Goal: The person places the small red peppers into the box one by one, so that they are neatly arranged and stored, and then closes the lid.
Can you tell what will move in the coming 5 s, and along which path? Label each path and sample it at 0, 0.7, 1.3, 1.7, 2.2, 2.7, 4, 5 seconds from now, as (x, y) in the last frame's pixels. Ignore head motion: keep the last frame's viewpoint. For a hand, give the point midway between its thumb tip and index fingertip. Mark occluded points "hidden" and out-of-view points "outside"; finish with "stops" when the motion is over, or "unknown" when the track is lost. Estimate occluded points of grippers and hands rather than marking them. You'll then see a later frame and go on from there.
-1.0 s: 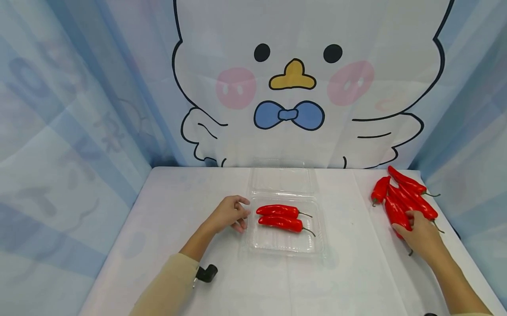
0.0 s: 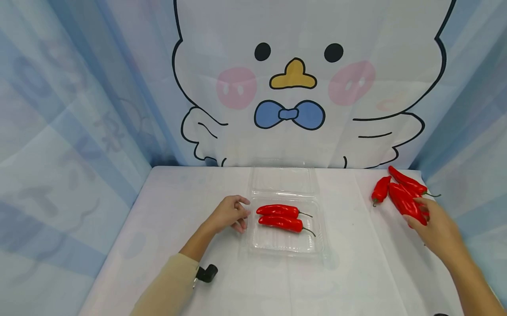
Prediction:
red chili pepper: (406, 205) (377, 196) (347, 197) (328, 201) (309, 207) (293, 216) (280, 230) (279, 233)
right hand: (410, 211) (380, 204) (353, 204) (334, 205) (314, 210) (299, 218) (287, 233) (286, 235)

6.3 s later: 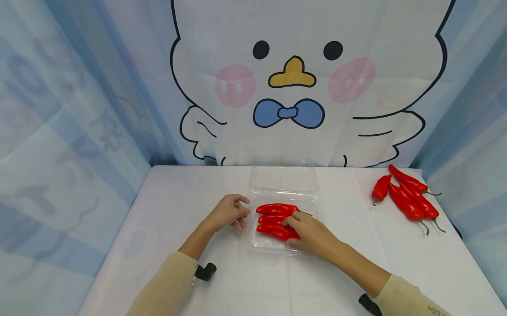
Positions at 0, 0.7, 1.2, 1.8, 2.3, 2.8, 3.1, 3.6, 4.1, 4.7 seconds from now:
red chili pepper: (381, 188) (381, 188) (381, 188) (381, 188) (381, 188) (381, 189) (381, 188) (380, 187) (376, 185) (368, 185)
right hand: (286, 235) (291, 231) (307, 220) (335, 206) (362, 191) (380, 184) (382, 186) (381, 190) (374, 189) (371, 188)

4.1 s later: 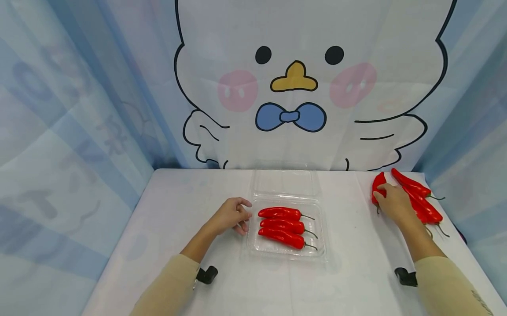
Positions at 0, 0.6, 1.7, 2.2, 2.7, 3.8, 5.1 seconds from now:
red chili pepper: (379, 188) (371, 188) (366, 188) (366, 188) (365, 188) (340, 194) (295, 217)
right hand: (377, 193) (373, 191) (370, 193) (371, 193) (371, 194) (345, 199) (301, 219)

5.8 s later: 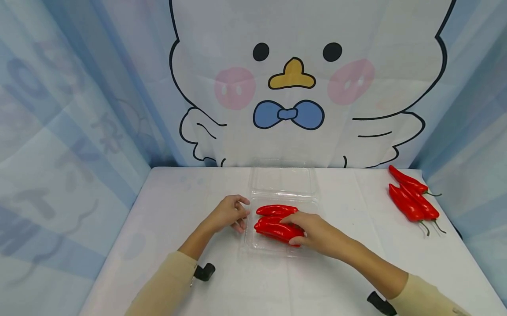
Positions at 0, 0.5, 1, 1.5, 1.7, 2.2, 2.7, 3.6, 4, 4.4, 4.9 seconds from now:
red chili pepper: (279, 231) (276, 236) (274, 240) (274, 241) stops
right hand: (287, 233) (282, 240) (281, 242) (280, 243) (280, 243) (287, 242) (288, 243) (288, 243) (291, 239) (300, 227) (324, 211)

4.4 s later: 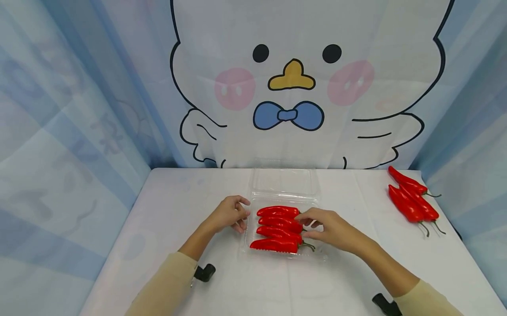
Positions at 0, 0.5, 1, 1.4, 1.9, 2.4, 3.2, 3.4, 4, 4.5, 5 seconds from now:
right hand: (300, 228) (324, 212) (353, 205) (379, 200) (402, 202) (407, 204) (409, 207) (408, 207) (407, 208) (403, 210) (403, 209)

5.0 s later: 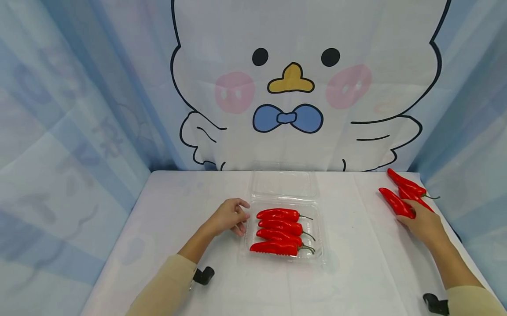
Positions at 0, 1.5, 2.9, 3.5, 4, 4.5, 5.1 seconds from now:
red chili pepper: (397, 204) (378, 202) (323, 199) (305, 202) (294, 206) (287, 209) (283, 211)
right hand: (402, 211) (382, 208) (332, 201) (315, 203) (303, 207) (298, 209) (294, 210)

